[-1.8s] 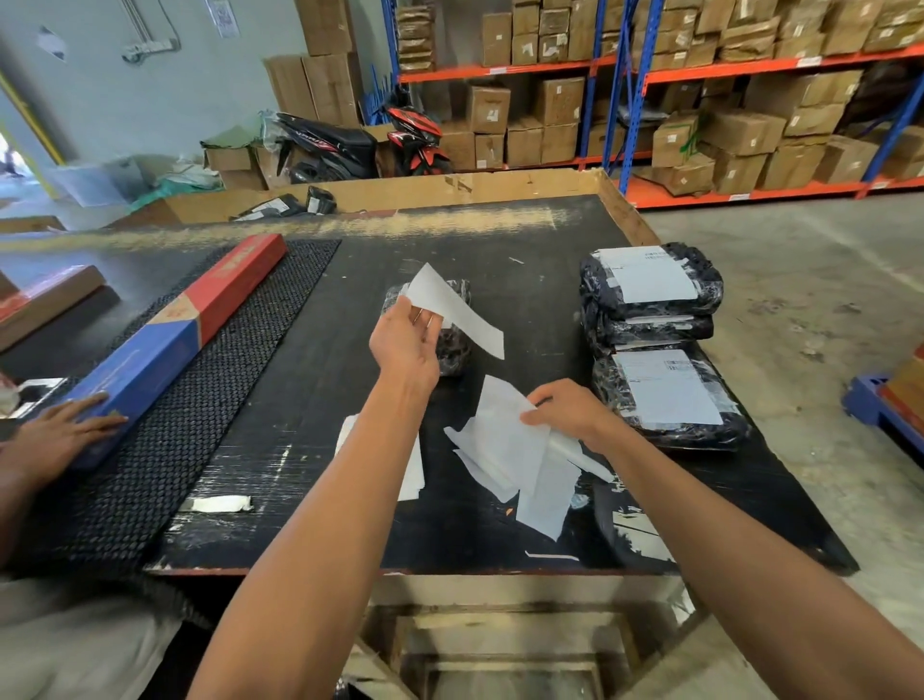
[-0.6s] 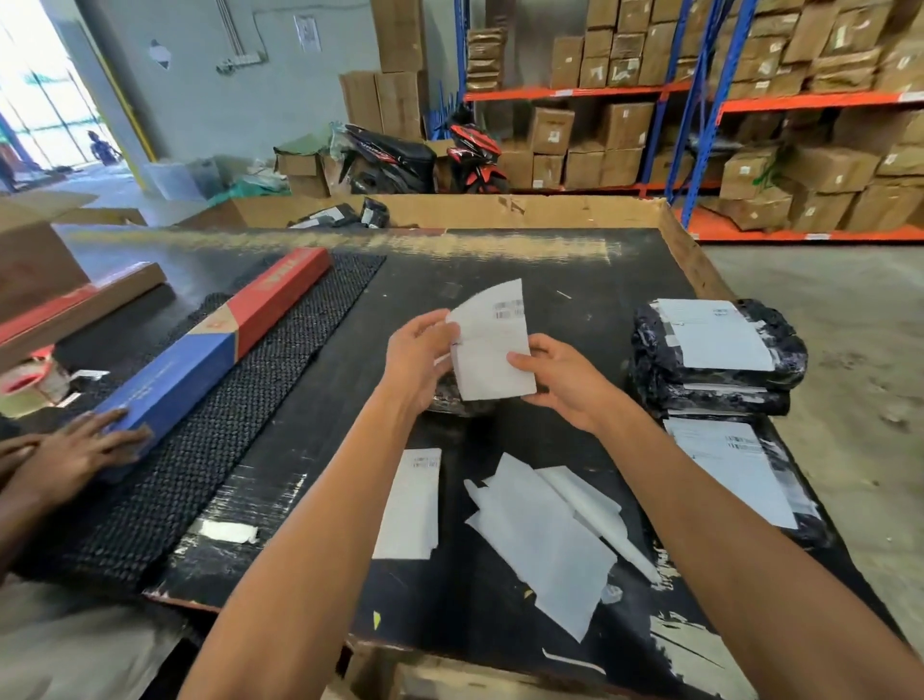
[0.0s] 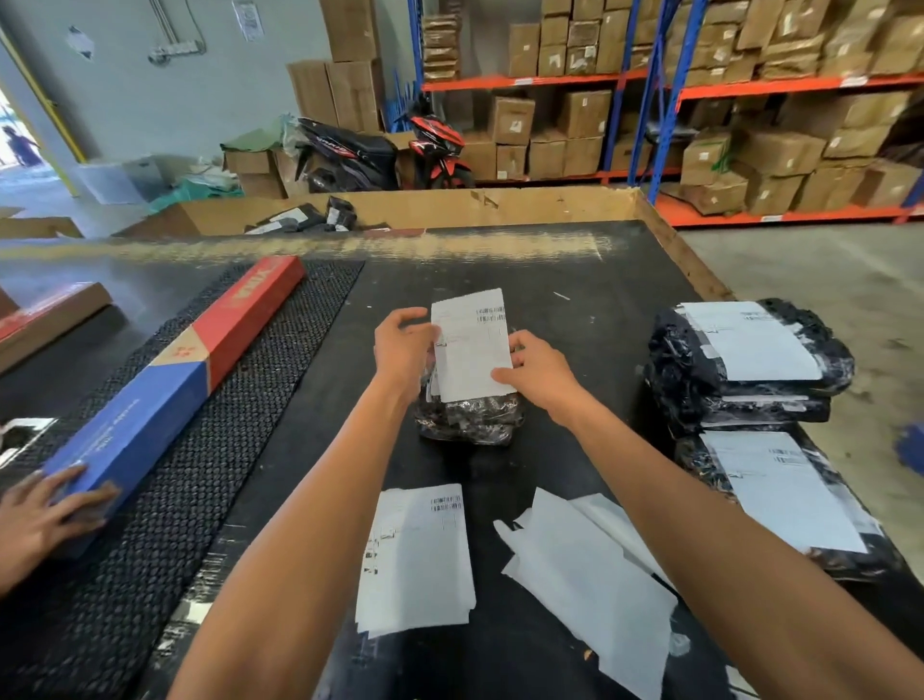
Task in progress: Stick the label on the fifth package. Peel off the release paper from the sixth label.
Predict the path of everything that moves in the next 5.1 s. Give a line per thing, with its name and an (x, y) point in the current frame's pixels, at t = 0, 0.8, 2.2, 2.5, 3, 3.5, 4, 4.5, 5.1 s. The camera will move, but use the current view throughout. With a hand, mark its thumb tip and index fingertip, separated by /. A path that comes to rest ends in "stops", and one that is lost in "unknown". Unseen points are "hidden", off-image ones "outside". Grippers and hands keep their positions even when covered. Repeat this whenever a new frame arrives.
white shipping label (fifth): (471, 345) (479, 346) (481, 367) (481, 367) (487, 366) (565, 373) (774, 472) (786, 464) (816, 470)
black plastic-wrapped package (fifth): (469, 387) (469, 387) (469, 387) (480, 381) (477, 374) (552, 384) (754, 487) (774, 480) (802, 479)
left hand: (434, 332)/(427, 318) (456, 340)/(437, 315) (467, 345)/(475, 329) (458, 335)/(462, 320) (430, 326)/(426, 310) (498, 417)/(479, 368) (535, 412)/(530, 385) (545, 456)/(535, 411) (426, 500)/(450, 478)
right hand: (495, 372)/(500, 355) (498, 378)/(518, 345) (505, 343)/(499, 327) (510, 334)/(519, 354) (522, 323)/(517, 358) (602, 329)/(602, 370) (816, 407)/(799, 454) (835, 418)/(835, 433) (539, 491)/(525, 481)

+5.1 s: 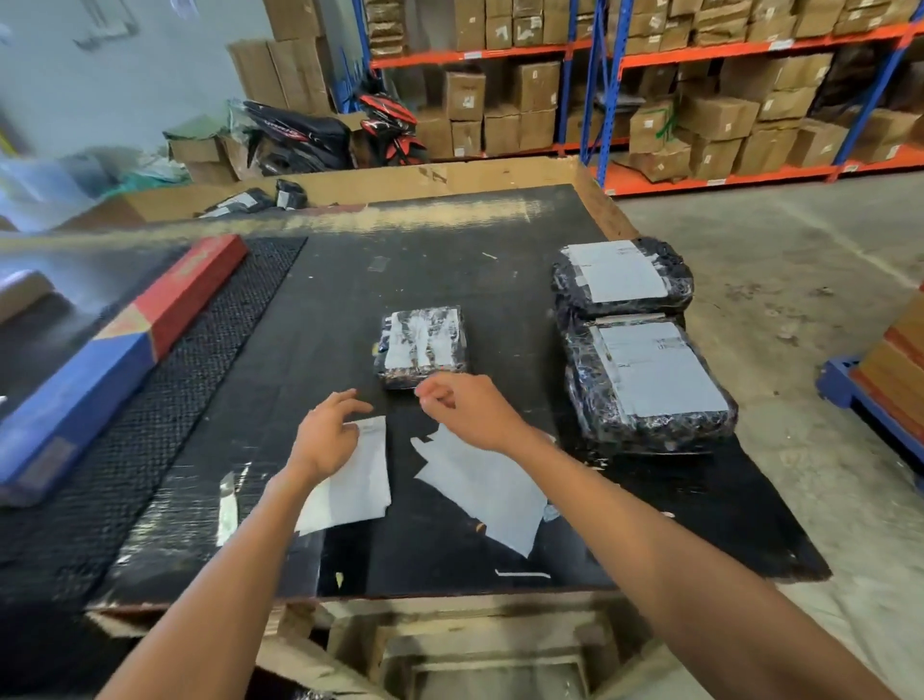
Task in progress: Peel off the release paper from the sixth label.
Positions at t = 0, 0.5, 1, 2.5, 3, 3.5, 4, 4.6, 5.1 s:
white shipping label (sixth): (349, 473) (352, 469) (378, 425) (462, 398) (460, 388) (462, 388) (494, 385) (511, 334) (481, 324)
white release paper sheet (sixth): hidden hidden hidden hidden hidden hidden hidden (540, 369) (502, 384)
left hand: (347, 430)/(369, 411) (342, 438)/(344, 413) (331, 440)/(332, 417) (464, 358)/(466, 355) (462, 354)/(463, 350) (463, 351)/(465, 348) (501, 326)/(498, 329) (479, 321)/(481, 318) (443, 320)/(444, 316)
right hand: (427, 402)/(419, 398) (367, 447)/(384, 454) (395, 412)/(405, 412) (500, 365)/(503, 364) (508, 355)/(502, 358) (512, 358)/(504, 363) (509, 339)/(501, 349) (529, 341)/(520, 351) (518, 334)/(516, 344)

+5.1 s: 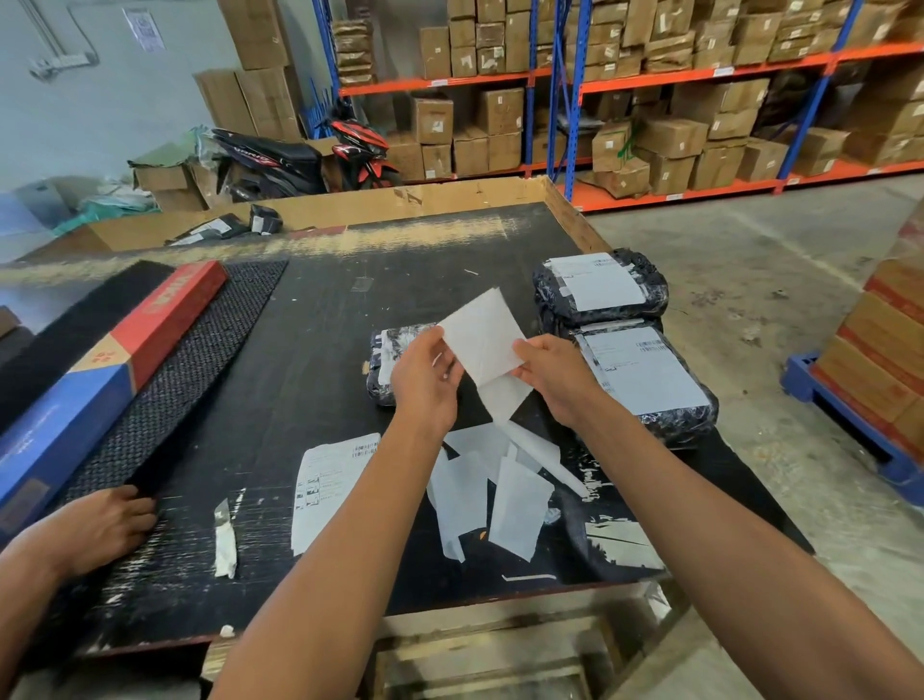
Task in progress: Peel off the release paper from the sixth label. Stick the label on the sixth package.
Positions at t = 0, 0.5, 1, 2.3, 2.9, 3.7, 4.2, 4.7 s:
white shipping label (sixth): (482, 335) (366, 359) (401, 345) (409, 338) (411, 344) (414, 351) (432, 354) (449, 332)
white release paper sheet (sixth): (504, 393) (525, 323) (464, 467) stops
small black plastic-wrapped package (sixth): (397, 362) (397, 362) (397, 362) (397, 362) (397, 362) (397, 362) (425, 350) (448, 324)
left hand: (445, 333)/(445, 329) (329, 365)/(330, 360) (380, 336)/(384, 334) (386, 345)/(391, 338) (399, 364)/(392, 343) (400, 335)/(400, 319) (408, 341)/(394, 326) (418, 360)/(414, 351)
right hand: (515, 344)/(514, 354) (587, 339)/(579, 322) (498, 375)/(506, 350) (435, 351)/(430, 331) (432, 361)/(439, 337) (429, 337)/(426, 322) (437, 332)/(450, 347) (451, 289)/(483, 292)

